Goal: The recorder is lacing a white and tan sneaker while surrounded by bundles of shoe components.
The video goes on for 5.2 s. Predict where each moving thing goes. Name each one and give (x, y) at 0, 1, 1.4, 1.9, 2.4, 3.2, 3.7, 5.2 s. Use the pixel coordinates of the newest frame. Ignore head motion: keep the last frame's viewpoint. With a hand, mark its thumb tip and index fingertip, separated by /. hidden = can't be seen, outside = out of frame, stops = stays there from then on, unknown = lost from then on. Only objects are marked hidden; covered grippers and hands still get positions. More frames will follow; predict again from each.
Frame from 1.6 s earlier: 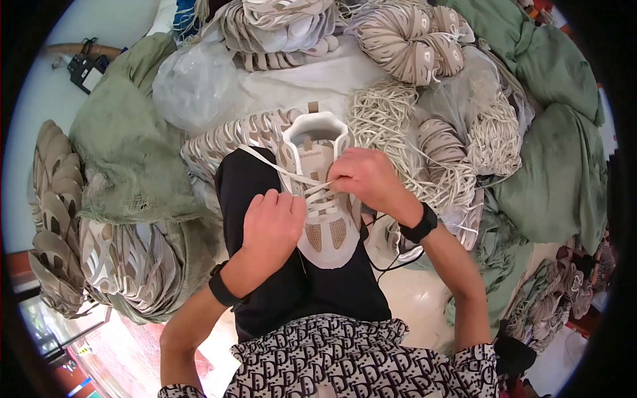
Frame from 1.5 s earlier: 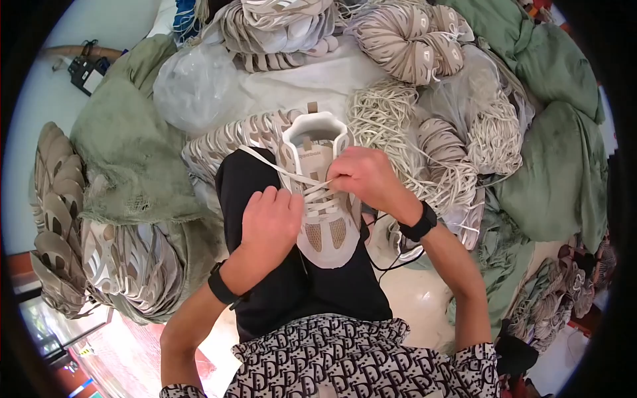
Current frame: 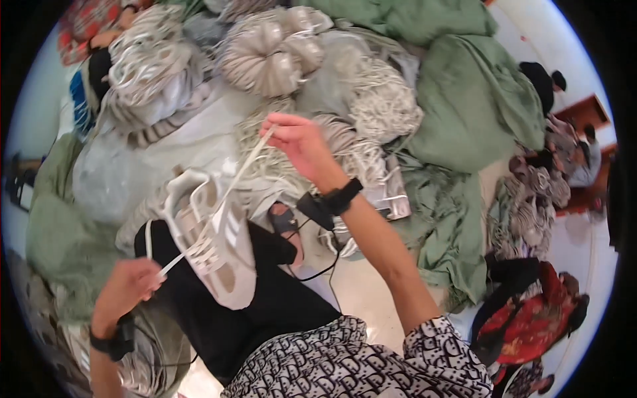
white and tan sneaker upper: (212, 239) (219, 240) (207, 245) (247, 224) (171, 266) (211, 243) (213, 243) (229, 248)
cream flat shoelace: (204, 242) (216, 236) (204, 242) (243, 225) (168, 264) (204, 247) (208, 246) (189, 246)
left hand: (155, 286)/(158, 287) (157, 243)/(163, 240) (26, 265)/(24, 248) unknown
right hand: (279, 127)/(270, 117) (398, 101)/(389, 93) (441, 94)/(433, 86) (494, 91)/(492, 87) (458, 75)/(451, 68) (216, 245)/(209, 240) (212, 249)/(208, 247) (243, 228)/(246, 228)

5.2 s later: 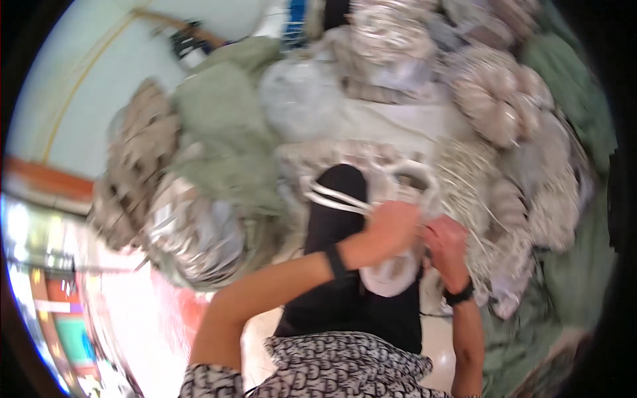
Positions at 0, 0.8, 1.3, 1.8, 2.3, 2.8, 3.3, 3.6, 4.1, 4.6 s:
white and tan sneaker upper: (398, 237) (423, 234) (414, 234) (397, 233) (399, 228) (395, 225) (395, 225) (393, 222) (416, 222) (416, 222)
cream flat shoelace: (366, 209) (377, 192) (398, 215) (387, 223) (400, 217) (397, 216) (395, 217) (395, 214) (423, 210) (437, 210)
bundle of tan shoe uppers: (136, 167) (136, 167) (136, 167) (136, 167) (136, 167) (136, 167) (136, 167) (136, 167) (136, 167) (119, 164)
left hand: (405, 226)/(401, 225) (440, 223)/(432, 214) (398, 191)/(390, 183) (381, 173)/(385, 169) (216, 135)/(212, 134) (367, 224)/(372, 215) (363, 217)/(364, 218) (353, 219)/(353, 218) (139, 212)/(123, 186) (95, 178)/(81, 162)
right hand: (423, 231)/(425, 233) (439, 219)/(441, 217) (432, 228)/(433, 211) (406, 212)/(405, 214) (577, 207)/(574, 204) (426, 221)/(423, 205) (436, 208)/(431, 202) (450, 203)/(443, 196) (468, 179)/(464, 163) (469, 162)/(463, 144)

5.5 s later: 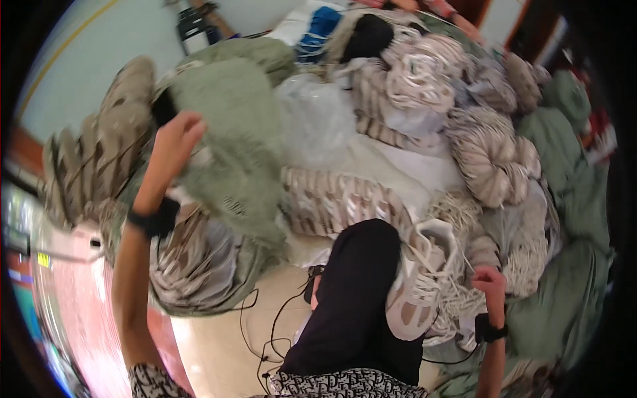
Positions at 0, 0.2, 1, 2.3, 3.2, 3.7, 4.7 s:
white and tan sneaker upper: (423, 280) (423, 280) (423, 280) (423, 280) (423, 280) (407, 283) (411, 279)
cream flat shoelace: (428, 279) (416, 275) (420, 284) (427, 300) (435, 280) (424, 289) (429, 278)
orange smartphone: (164, 107) (164, 107) (158, 107) (377, 170) (403, 179) stops
left hand: (207, 132)/(204, 124) (297, 389)/(365, 350) (178, 107)/(152, 114) (367, 167)/(364, 166) (405, 273)/(426, 257) (420, 271)/(424, 268) (409, 260)/(412, 255)
right hand: (475, 283)/(475, 271) (463, 284)/(464, 274) (456, 292)/(456, 283) (438, 312)/(437, 307) (452, 297)/(460, 279) (439, 280)/(442, 278) (442, 286)/(443, 283)

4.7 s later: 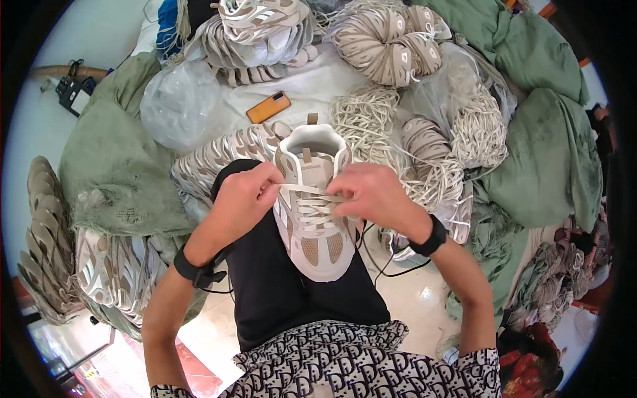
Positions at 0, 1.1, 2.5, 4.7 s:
white and tan sneaker upper: (315, 204) (316, 200) (312, 221) (313, 210)
cream flat shoelace: (313, 197) (318, 196) (317, 212) (321, 213)
left hand: (275, 188)/(277, 182) (242, 170)/(243, 165) (298, 192)/(314, 177) (306, 208)/(309, 198)
right hand: (341, 199)/(340, 195) (363, 198)/(366, 193) (332, 202)/(328, 188) (325, 205)/(324, 185)

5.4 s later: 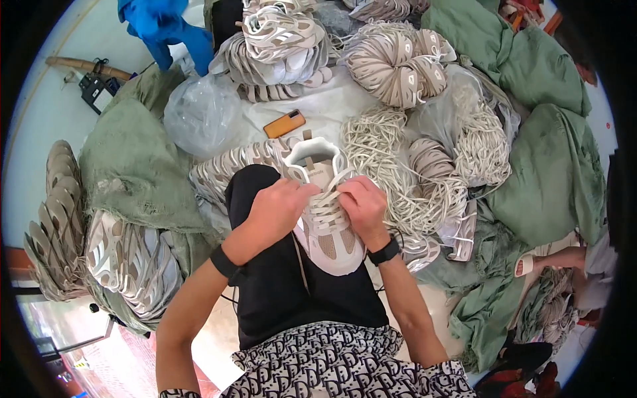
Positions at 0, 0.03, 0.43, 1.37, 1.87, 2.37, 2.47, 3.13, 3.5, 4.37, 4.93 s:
white and tan sneaker upper: (324, 207) (325, 206) (323, 210) (313, 215) (308, 214) (305, 215) (313, 214) (310, 211) (308, 208) (309, 212) (277, 217)
cream flat shoelace: (324, 203) (326, 202) (324, 205) (316, 197) (300, 188) (301, 202) (314, 198) (309, 200) (304, 195) (296, 178) (275, 205)
left hand: (302, 202)/(312, 188) (304, 202)/(314, 187) (307, 195)/(310, 192) (258, 184)/(261, 185) (177, 123)/(183, 119) unknown
right hand: (343, 194)/(343, 192) (343, 193)/(342, 191) (343, 200)/(347, 198) (331, 227)/(339, 203) (323, 223)/(329, 181) (323, 213)/(323, 193) (330, 208)/(330, 199) (346, 192)/(347, 192) (355, 164)/(360, 163) (297, 161)/(291, 147) (547, 148)/(552, 131)

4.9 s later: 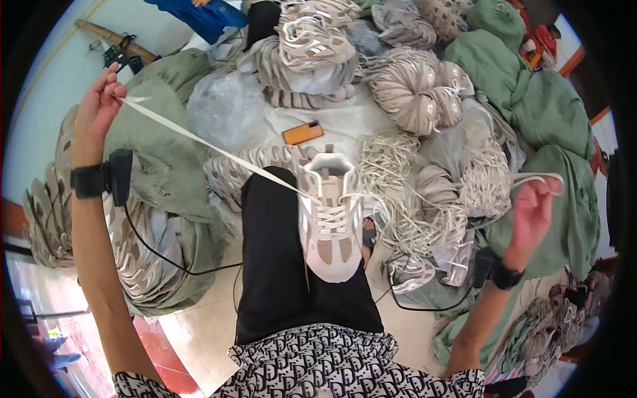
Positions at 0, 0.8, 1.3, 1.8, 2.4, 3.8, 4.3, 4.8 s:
cream flat shoelace: (328, 206) (347, 209) (294, 182) (325, 192) (342, 211) (337, 215) (338, 217) (333, 221)
left hand: (108, 71)/(120, 63) (249, 144)/(251, 136) (354, 221)/(352, 237) (351, 250)/(348, 264) (368, 280)/(356, 297) (324, 258)/(323, 257) (331, 207)/(329, 206) (314, 196)/(320, 195)

